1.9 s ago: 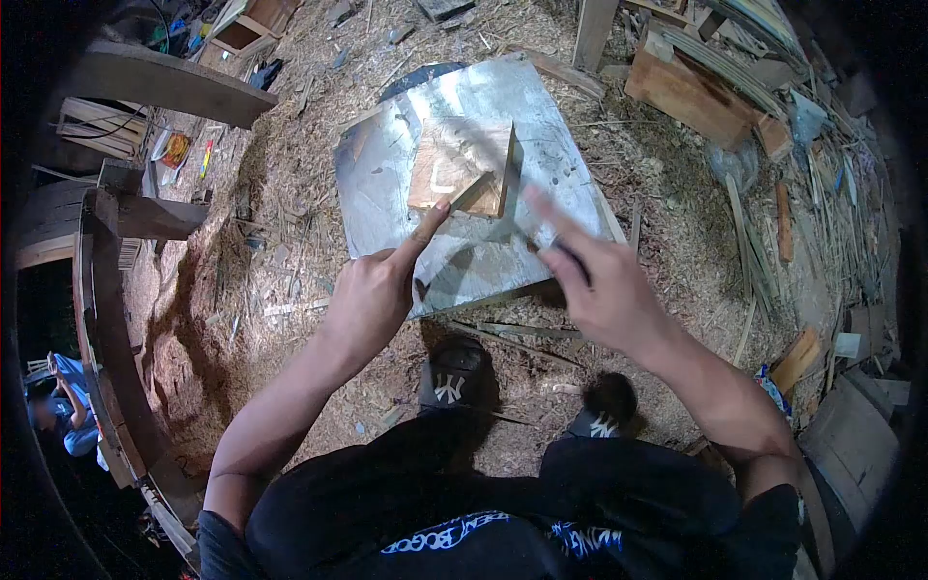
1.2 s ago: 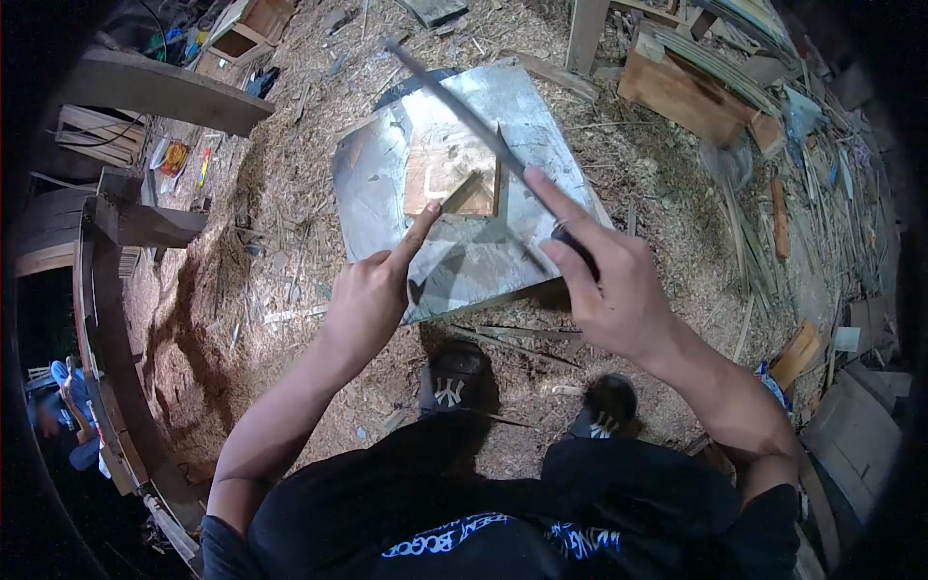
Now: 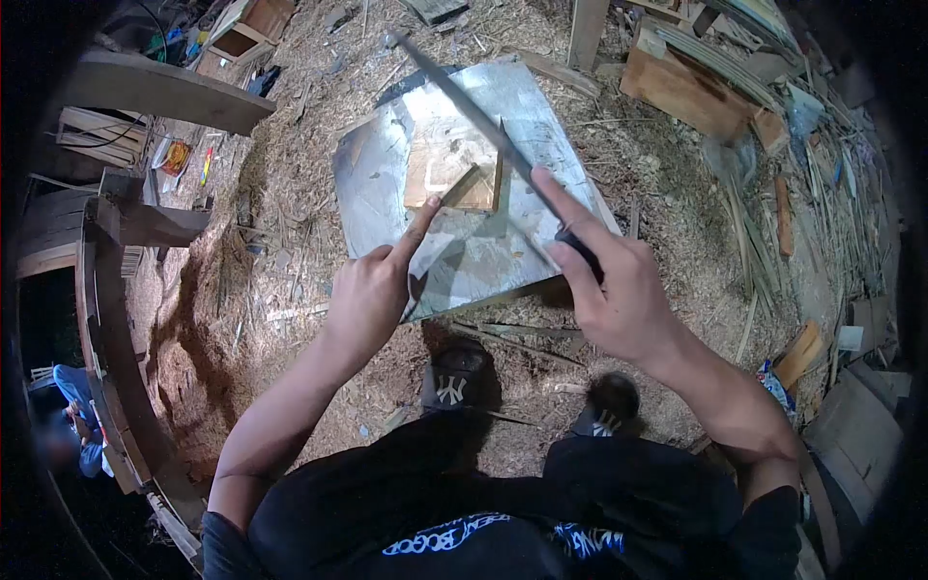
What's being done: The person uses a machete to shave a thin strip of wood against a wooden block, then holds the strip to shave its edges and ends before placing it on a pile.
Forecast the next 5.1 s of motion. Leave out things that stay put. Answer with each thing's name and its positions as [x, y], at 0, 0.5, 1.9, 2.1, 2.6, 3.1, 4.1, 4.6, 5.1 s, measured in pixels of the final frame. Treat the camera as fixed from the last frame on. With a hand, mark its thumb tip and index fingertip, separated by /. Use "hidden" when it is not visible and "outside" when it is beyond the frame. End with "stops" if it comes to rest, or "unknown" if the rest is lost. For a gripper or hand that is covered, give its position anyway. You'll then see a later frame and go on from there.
machete with black handle: [500, 142] [503, 160] [489, 186] [500, 149] [510, 184] [495, 179] [576, 183] [646, 224] [573, 285]
thin wooden strip: [434, 203] [432, 205] [429, 202] [427, 200] [424, 202] [421, 200] [405, 194] [417, 167] [461, 174]
left hand: [408, 276]/[431, 196] [407, 273]/[428, 197] [408, 268]/[423, 188] [407, 270]/[422, 191] [406, 274]/[421, 193] [397, 268]/[418, 188] [391, 211]/[405, 181] [393, 178]/[394, 176] [421, 183]/[425, 171]
right hand: [557, 242]/[547, 162] [551, 244]/[540, 174] [550, 255]/[536, 178] [553, 244]/[543, 163] [557, 253]/[538, 175] [566, 268]/[551, 192] [622, 231]/[626, 180] [676, 266]/[686, 257] [527, 166]/[514, 133]

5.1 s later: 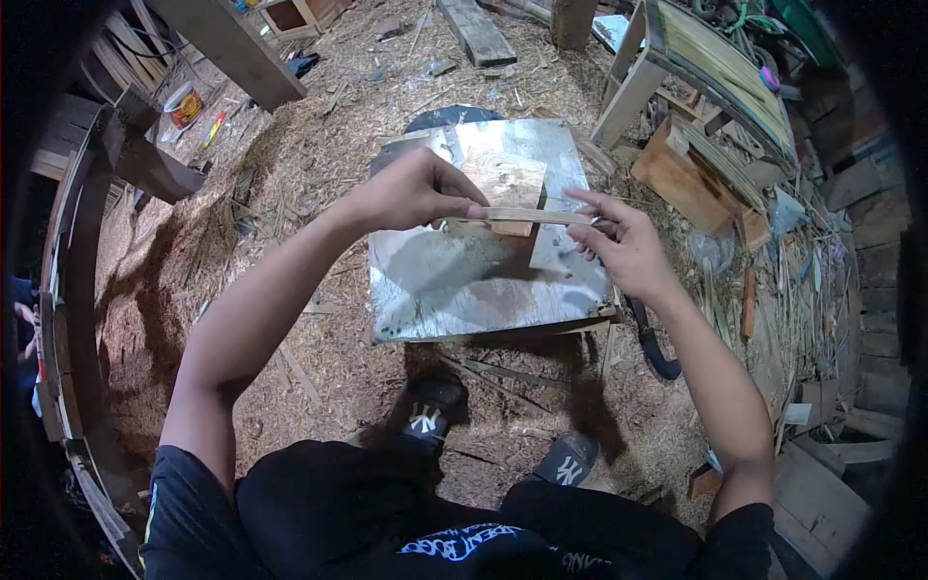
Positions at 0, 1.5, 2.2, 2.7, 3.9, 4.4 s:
machete with black handle: [642, 326] [642, 326] [642, 326] [642, 326] [650, 287] [599, 207]
thin wooden strip: [515, 215] [545, 208] [509, 211] [510, 209] [482, 106] [458, 129]
left hand: [477, 211]/[480, 202] [504, 147]/[507, 157] [469, 201]/[463, 226] [508, 272]/[498, 290] [431, 7]/[460, 57] [339, 49]/[371, 134]
right hand: [574, 223]/[568, 192] [590, 273]/[582, 265] [514, 283]/[510, 283] [654, 262]/[639, 275] [655, 324]/[652, 339] [610, 307]/[600, 310]

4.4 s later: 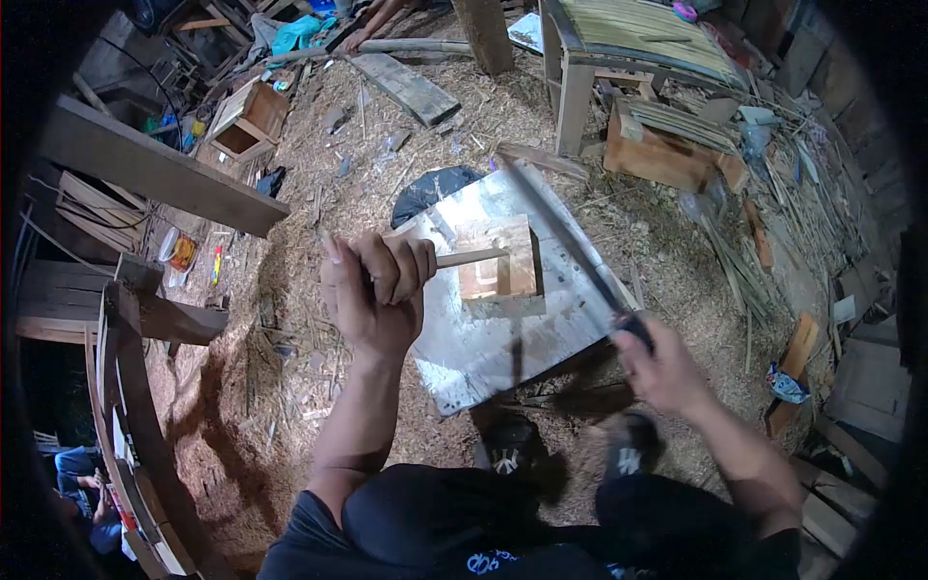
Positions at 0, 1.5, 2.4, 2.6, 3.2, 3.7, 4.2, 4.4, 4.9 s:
machete with black handle: [576, 258] [517, 285] [576, 292] [575, 294] [534, 310] [574, 278] [514, 315] [534, 297] [555, 287]
thin wooden strip: [439, 261] [468, 279] [466, 284] [472, 288] [483, 300] [481, 302] [476, 302] [458, 302] [464, 301]
left hand: [317, 235]/[376, 291] [337, 285]/[398, 314] [320, 291]/[398, 324] [324, 305]/[412, 338] [336, 334]/[427, 362] [340, 339]/[423, 366] [353, 318]/[424, 358] [323, 317]/[396, 355] [328, 321]/[408, 358]
right hand: [619, 327]/[614, 329] [562, 353]/[579, 351] [591, 350]/[609, 355] [595, 357]/[611, 357] [578, 372]/[588, 364] [583, 339]/[601, 341] [565, 376]/[581, 366] [564, 360]/[585, 356] [565, 345]/[583, 347]

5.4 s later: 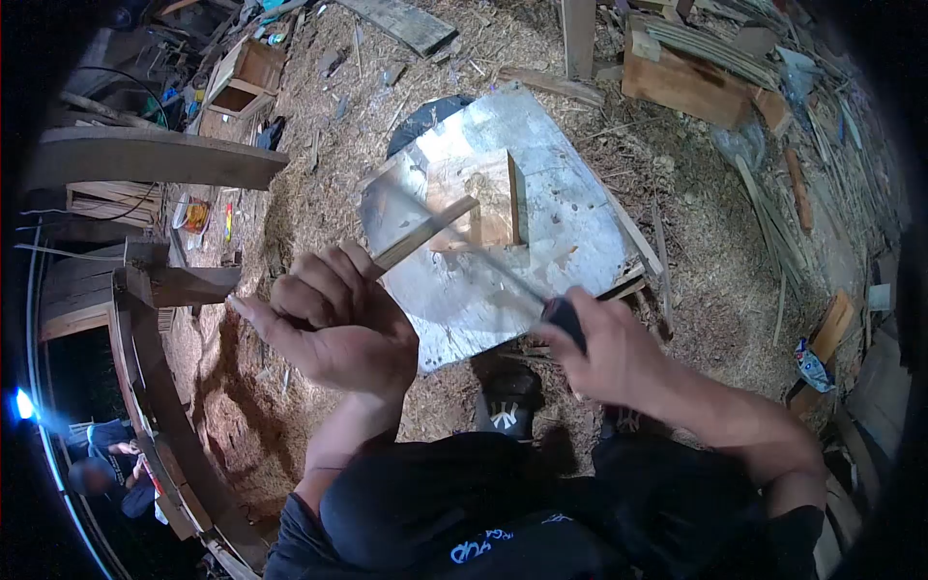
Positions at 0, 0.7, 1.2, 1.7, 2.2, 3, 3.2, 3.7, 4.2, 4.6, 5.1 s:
machete with black handle: [481, 258] [500, 225] [481, 269] [493, 264] [462, 249] [501, 227] [507, 226] [455, 287] [509, 241] [504, 230] [515, 212]
thin wooden strip: [386, 261] [393, 267] [392, 269] [392, 265] [394, 266] [397, 271] [397, 269] [407, 275] [402, 275] [391, 272] [370, 232]
left hand: [231, 309]/[319, 332] [247, 329]/[347, 351] [248, 335]/[346, 348] [245, 335]/[343, 348] [252, 322]/[343, 349] [256, 324]/[352, 355] [255, 324]/[351, 354] [270, 332]/[367, 366] [271, 330]/[370, 359] [252, 329]/[346, 344] [219, 280]/[282, 265]
right hand: [544, 326]/[573, 319] [550, 287]/[575, 292] [539, 315]/[564, 315] [548, 328]/[577, 319] [534, 322]/[563, 317] [557, 295]/[583, 301] [563, 301]/[589, 303] [538, 358]/[568, 344] [563, 312]/[585, 312] [555, 299]/[581, 305] [566, 276]/[593, 291]

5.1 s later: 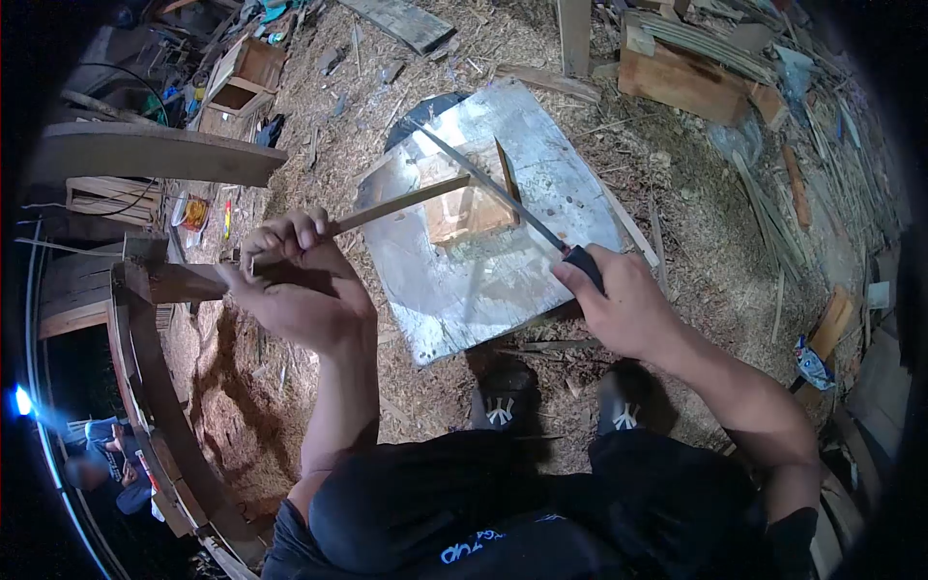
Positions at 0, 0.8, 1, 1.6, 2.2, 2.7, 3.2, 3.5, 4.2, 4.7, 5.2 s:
machete with black handle: [508, 202] [508, 207] [511, 208] [538, 188] [559, 176] [560, 170] [556, 168] [556, 170] [504, 175] [419, 262] [474, 213]
thin wooden strip: [362, 219] [354, 210] [352, 207] [373, 179] [412, 182] [420, 186] [424, 189] [403, 189] [379, 181] [410, 234] [409, 231]
left hand: [214, 266]/[275, 251] [227, 247]/[256, 186] [225, 247]/[263, 185] [277, 215]/[306, 205] [398, 234]/[400, 197] [405, 162]/[408, 171] [427, 122]/[411, 125] [382, 109]/[387, 116] [276, 195]/[325, 181] [363, 304]/[375, 259] [367, 301]/[385, 267]
right hand: [559, 265]/[587, 281] [568, 277]/[597, 294] [568, 278]/[598, 294] [589, 260]/[608, 277] [599, 239]/[615, 265] [602, 233]/[619, 262] [600, 229]/[615, 256] [600, 232]/[615, 258] [568, 264]/[584, 276] [519, 339]/[543, 319] [549, 285]/[575, 281]

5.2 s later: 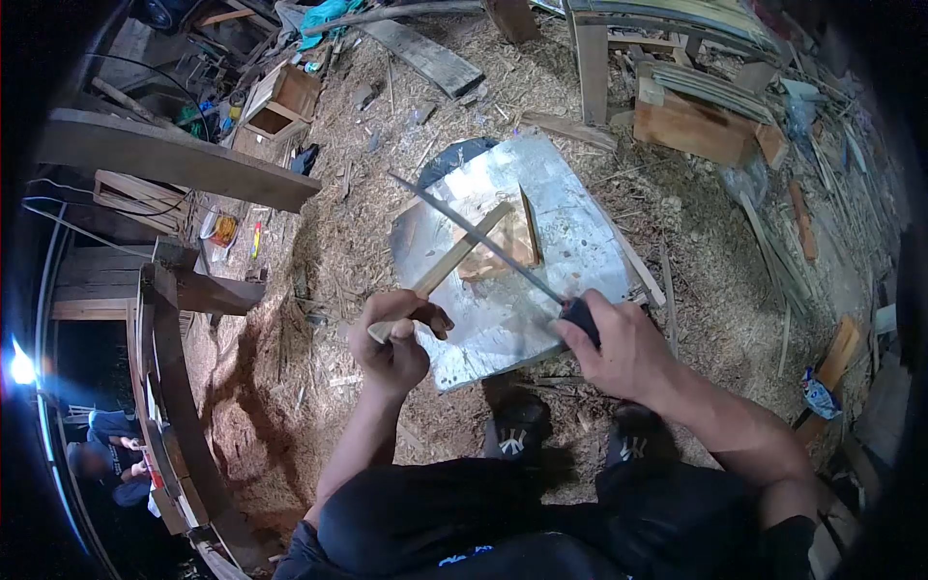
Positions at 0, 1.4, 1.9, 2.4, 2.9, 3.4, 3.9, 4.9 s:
machete with black handle: [500, 254] [453, 299] [509, 249] [481, 271] [522, 260] [535, 253] [539, 242] [473, 227]
thin wooden strip: [445, 265] [446, 268] [446, 275] [445, 276] [443, 277] [443, 276] [437, 272] [345, 266]
left hand: [407, 322]/[421, 296] [390, 327]/[413, 299] [402, 330]/[417, 303] [406, 329]/[419, 302] [401, 334]/[418, 308] [395, 321]/[416, 306] [389, 313]/[410, 300] [276, 300]/[296, 277]
right hand: [562, 318]/[586, 316] [536, 367]/[564, 345] [567, 314]/[592, 309] [559, 338]/[583, 334] [575, 329]/[600, 326] [583, 321]/[608, 317] [589, 306]/[616, 309] [539, 272]/[560, 247]

